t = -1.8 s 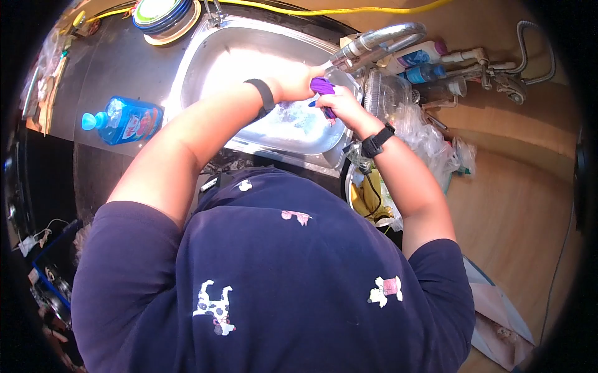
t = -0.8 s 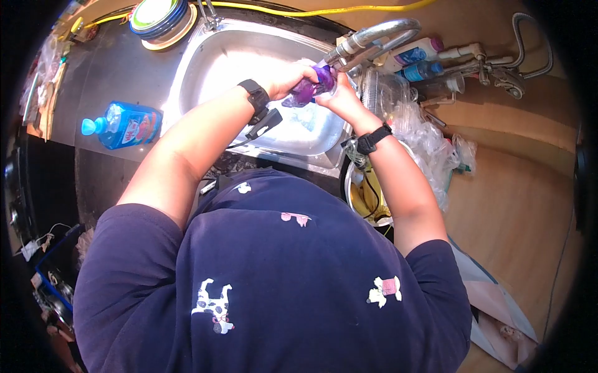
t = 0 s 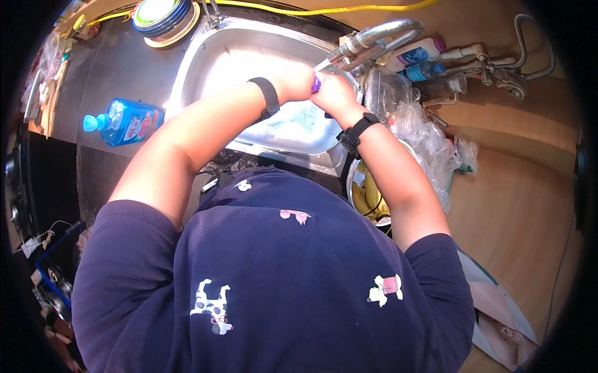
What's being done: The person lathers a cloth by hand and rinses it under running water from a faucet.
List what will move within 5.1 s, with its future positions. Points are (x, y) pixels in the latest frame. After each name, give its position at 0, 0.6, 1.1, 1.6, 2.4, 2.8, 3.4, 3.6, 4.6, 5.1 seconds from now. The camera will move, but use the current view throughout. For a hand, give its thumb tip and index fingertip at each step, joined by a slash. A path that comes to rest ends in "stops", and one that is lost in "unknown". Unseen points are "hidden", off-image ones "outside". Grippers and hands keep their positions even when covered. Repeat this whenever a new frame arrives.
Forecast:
purple cloth: (317, 86) (320, 80) (316, 74) (320, 68) (320, 77) (309, 77) (301, 84) (305, 86) (309, 88) (304, 94)
left hand: (311, 86)/(305, 85) (317, 79)/(315, 75) (311, 72)/(312, 70) (320, 80)/(314, 52) (305, 108)/(305, 100) (298, 97)/(294, 85) (286, 55)/(309, 68) (290, 53)/(316, 70) (310, 104)/(311, 104) (302, 107)/(306, 107)
right hand: (313, 92)/(315, 85) (317, 81)/(319, 81) (317, 85)/(316, 79) (310, 80)/(314, 66) (323, 73)/(319, 67) (317, 62)/(305, 64) (314, 63)/(305, 64) (310, 69)/(308, 67) (323, 73)/(314, 70) (320, 116)/(308, 75)

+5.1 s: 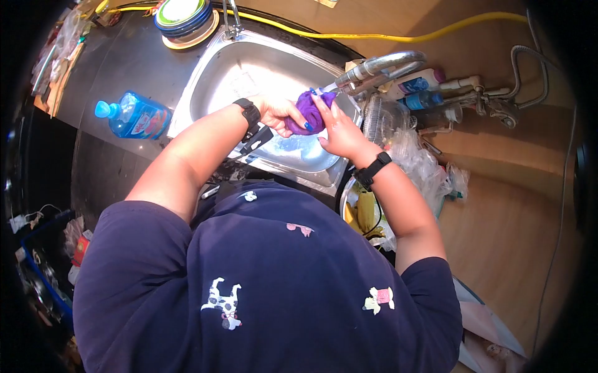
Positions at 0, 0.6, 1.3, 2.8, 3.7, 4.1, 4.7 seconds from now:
purple cloth: (309, 113) (318, 119) (326, 110) (317, 98) (318, 100) (309, 101) (307, 112)
left hand: (307, 125)/(310, 126) (314, 140)/(313, 135) (314, 117)/(313, 112) (312, 77)/(321, 93) (330, 99)/(338, 104) (318, 104)/(322, 106) (316, 124)/(317, 122)
right hand: (322, 135)/(315, 95) (314, 124)/(311, 105) (317, 120)/(317, 111) (307, 119)/(332, 76) (318, 123)/(332, 82) (331, 131)/(330, 95) (319, 112)/(307, 95)

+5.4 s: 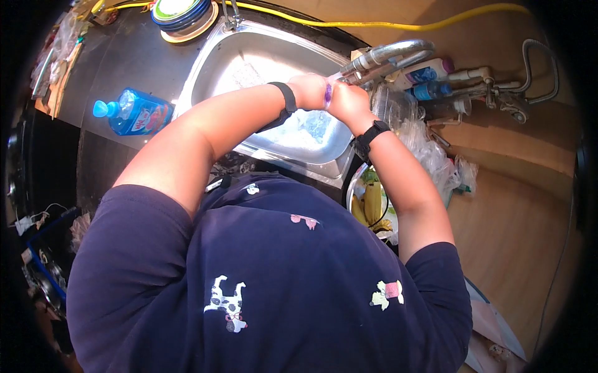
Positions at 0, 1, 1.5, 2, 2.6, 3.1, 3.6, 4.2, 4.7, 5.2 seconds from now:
purple cloth: (329, 93) (324, 73) (329, 82) (331, 83) (310, 77) (320, 87) (318, 96) (318, 93) (321, 89) (317, 86)
left hand: (322, 103)/(323, 96) (311, 80)/(322, 57) (319, 89)/(318, 76) (315, 85)/(310, 58) (312, 58)/(322, 72) (307, 63)/(330, 72) (312, 75)/(326, 81) (307, 75)/(316, 81) (303, 76)/(311, 77) (301, 60)/(317, 64)
right hand: (326, 98)/(332, 90) (315, 85)/(319, 77) (325, 94)/(327, 90) (329, 98)/(330, 95) (316, 104)/(325, 80) (341, 94)/(319, 93) (340, 82)/(317, 84) (348, 87)/(328, 80) (359, 89)/(344, 77) (348, 88)/(325, 82)

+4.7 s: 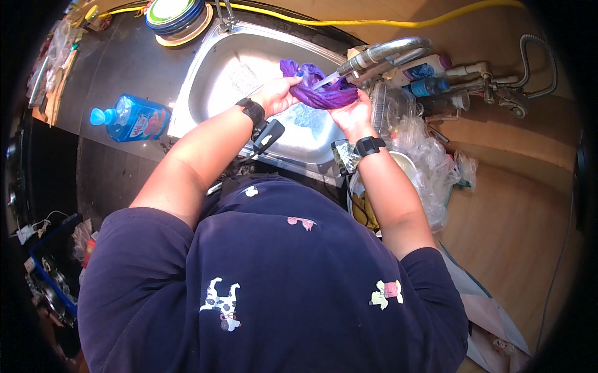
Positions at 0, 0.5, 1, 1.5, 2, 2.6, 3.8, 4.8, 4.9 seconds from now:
left hand: (300, 77)/(308, 77) (297, 61)/(314, 64) (305, 59)/(324, 64) (318, 66)/(330, 69) (312, 62)/(326, 67) (299, 59)/(315, 62) (320, 68)/(328, 80) (314, 68)/(322, 79) (311, 66)/(320, 76)
right hand: (356, 88)/(342, 76) (346, 87)/(322, 82) (335, 74)/(310, 71) (343, 88)/(322, 88) (331, 95)/(325, 90) (340, 83)/(324, 80) (324, 87)/(314, 83) (332, 83)/(320, 83) (333, 83)/(323, 84)

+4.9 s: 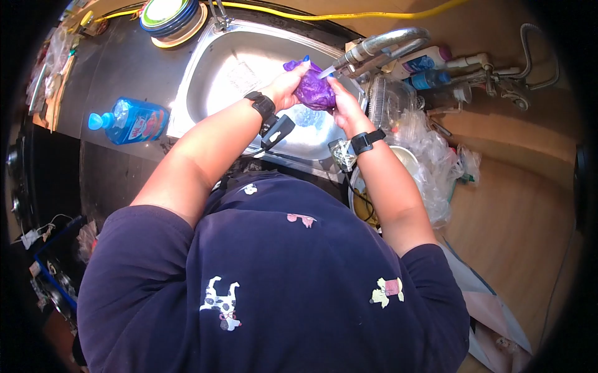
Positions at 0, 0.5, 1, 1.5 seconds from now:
left hand: (308, 62)/(317, 71) (298, 57)/(323, 70) (306, 64)/(320, 81) (296, 57)/(316, 67)

